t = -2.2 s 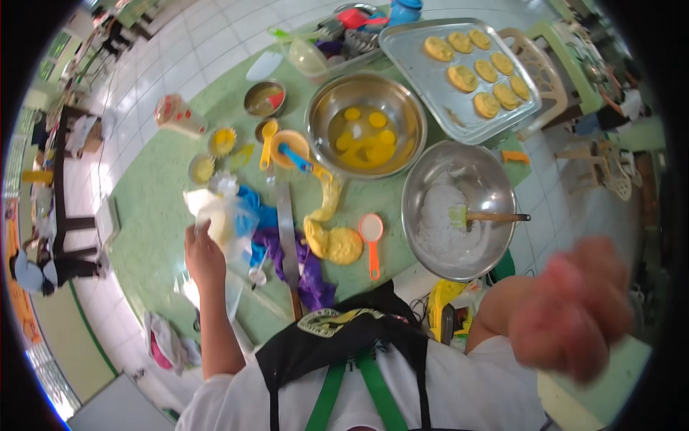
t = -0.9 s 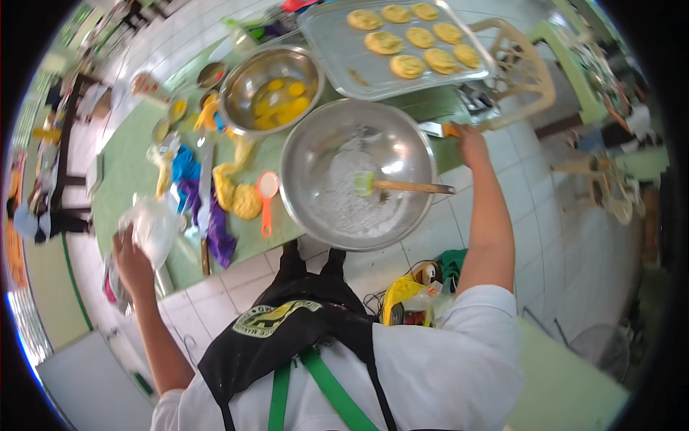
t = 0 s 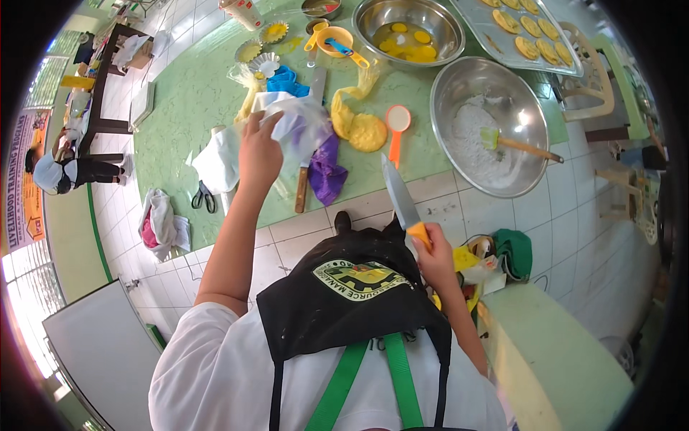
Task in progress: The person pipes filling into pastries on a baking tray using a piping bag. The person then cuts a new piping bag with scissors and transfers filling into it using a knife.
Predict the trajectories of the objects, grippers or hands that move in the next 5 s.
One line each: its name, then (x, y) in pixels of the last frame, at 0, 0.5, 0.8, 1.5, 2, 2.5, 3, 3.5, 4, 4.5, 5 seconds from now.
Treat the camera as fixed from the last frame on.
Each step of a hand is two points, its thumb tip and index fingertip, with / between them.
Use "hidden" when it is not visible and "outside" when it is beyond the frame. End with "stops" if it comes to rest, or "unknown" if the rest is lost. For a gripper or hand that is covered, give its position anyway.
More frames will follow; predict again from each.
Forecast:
clear plastic piping bag: (293, 122) (294, 111) (296, 110) (299, 116) (299, 117) (302, 123) (312, 119) (311, 120) (316, 122) (314, 129) (309, 124)
knife with orange handle: (409, 215) (408, 183) (391, 177) (369, 175) (372, 178) (335, 162) (399, 170) (365, 173) (385, 183) (341, 159) (381, 182)
orange measuring scoop: (397, 128) (405, 123) (406, 117) stops
lump of yellow filling: (367, 133) (367, 133) (367, 133) (359, 129) (354, 126) (357, 132) (357, 132) (348, 134) (369, 133) (324, 141) (315, 126)
left hand: (267, 142)/(280, 113) (284, 132)/(296, 108) (288, 134)/(299, 107) (299, 145)/(308, 107) (304, 149)/(313, 105) (306, 148)/(325, 123) (286, 136)/(298, 104) (284, 138)/(298, 103) (290, 136)/(304, 98) (309, 148)/(326, 114) (286, 131)/(300, 104)
right hand: (418, 239)/(423, 230) (406, 205)/(414, 200) (391, 194)/(400, 189) (370, 186)/(371, 189) (373, 193)/(376, 192) (338, 176)/(348, 171) (399, 189)/(405, 185) (369, 185)/(370, 185) (391, 197)/(387, 194) (346, 171)/(348, 172) (391, 202)/(395, 194)

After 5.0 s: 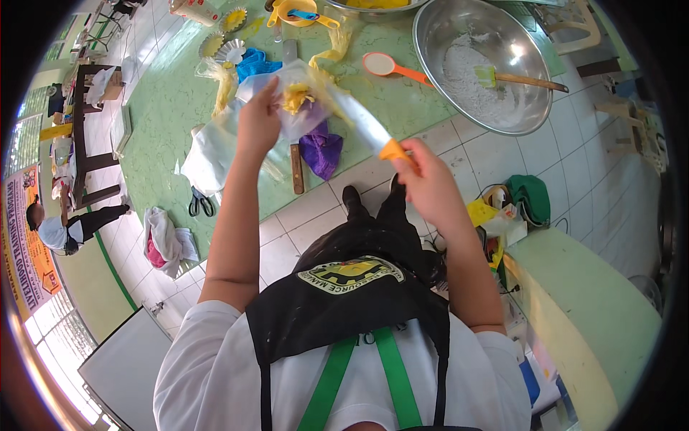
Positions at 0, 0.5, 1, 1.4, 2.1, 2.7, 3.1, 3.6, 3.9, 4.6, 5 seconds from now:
knife with orange handle: (381, 141) (391, 115) (389, 144) (385, 138) (380, 144) (386, 146) (407, 129) (394, 145) (404, 145) (382, 157) (351, 142)
left hand: (267, 110)/(276, 80) (251, 114)/(258, 79) (253, 111)/(259, 77) (270, 114)/(276, 74) (282, 101)/(288, 79) (261, 98)/(262, 76) (269, 99)/(277, 80) (276, 103)/(286, 81) (277, 101)/(286, 81) (272, 96)/(274, 81) (285, 99)/(288, 80)
right hand: (397, 160)/(399, 151) (408, 123)/(409, 113) (404, 150)/(398, 149) (404, 145)/(395, 145) (403, 165)/(401, 154) (403, 171)/(393, 153) (423, 160)/(411, 138) (408, 165)/(405, 148) (414, 164)/(412, 159) (398, 168)/(392, 170) (367, 151)/(362, 152)

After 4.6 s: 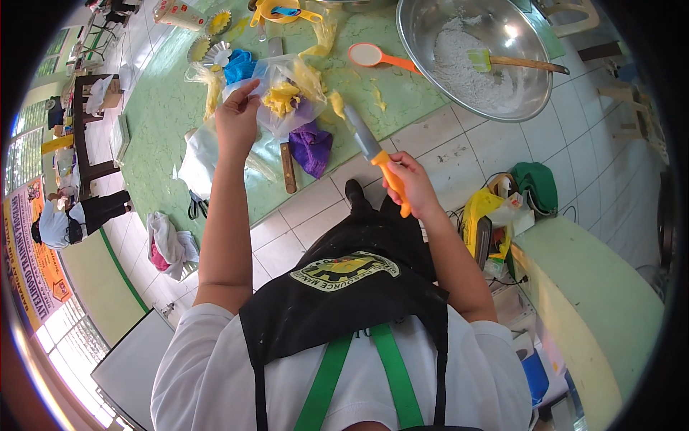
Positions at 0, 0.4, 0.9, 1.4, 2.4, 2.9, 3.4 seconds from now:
clear plastic piping bag: (284, 96) (284, 99) (283, 96) (274, 96) (275, 97) (264, 97) (271, 94)
knife with orange handle: (374, 151) (339, 138) (350, 137) (372, 123) (355, 124) (369, 90) (364, 95)
lump of yellow filling: (281, 98) (287, 98) (284, 95) (273, 96) (280, 96) (285, 91) (302, 81)
left hand: (257, 98)/(258, 82) (270, 100)/(273, 80) (263, 95)/(267, 81) (241, 94)/(245, 80) (255, 100)/(263, 85) (278, 121)/(292, 104) (296, 100)/(304, 93)
right hand: (391, 162)/(386, 164) (355, 146)/(352, 147) (371, 158)/(372, 144) (390, 131)/(387, 124) (388, 146)/(383, 128) (384, 131)/(369, 101) (520, 146)/(522, 127)

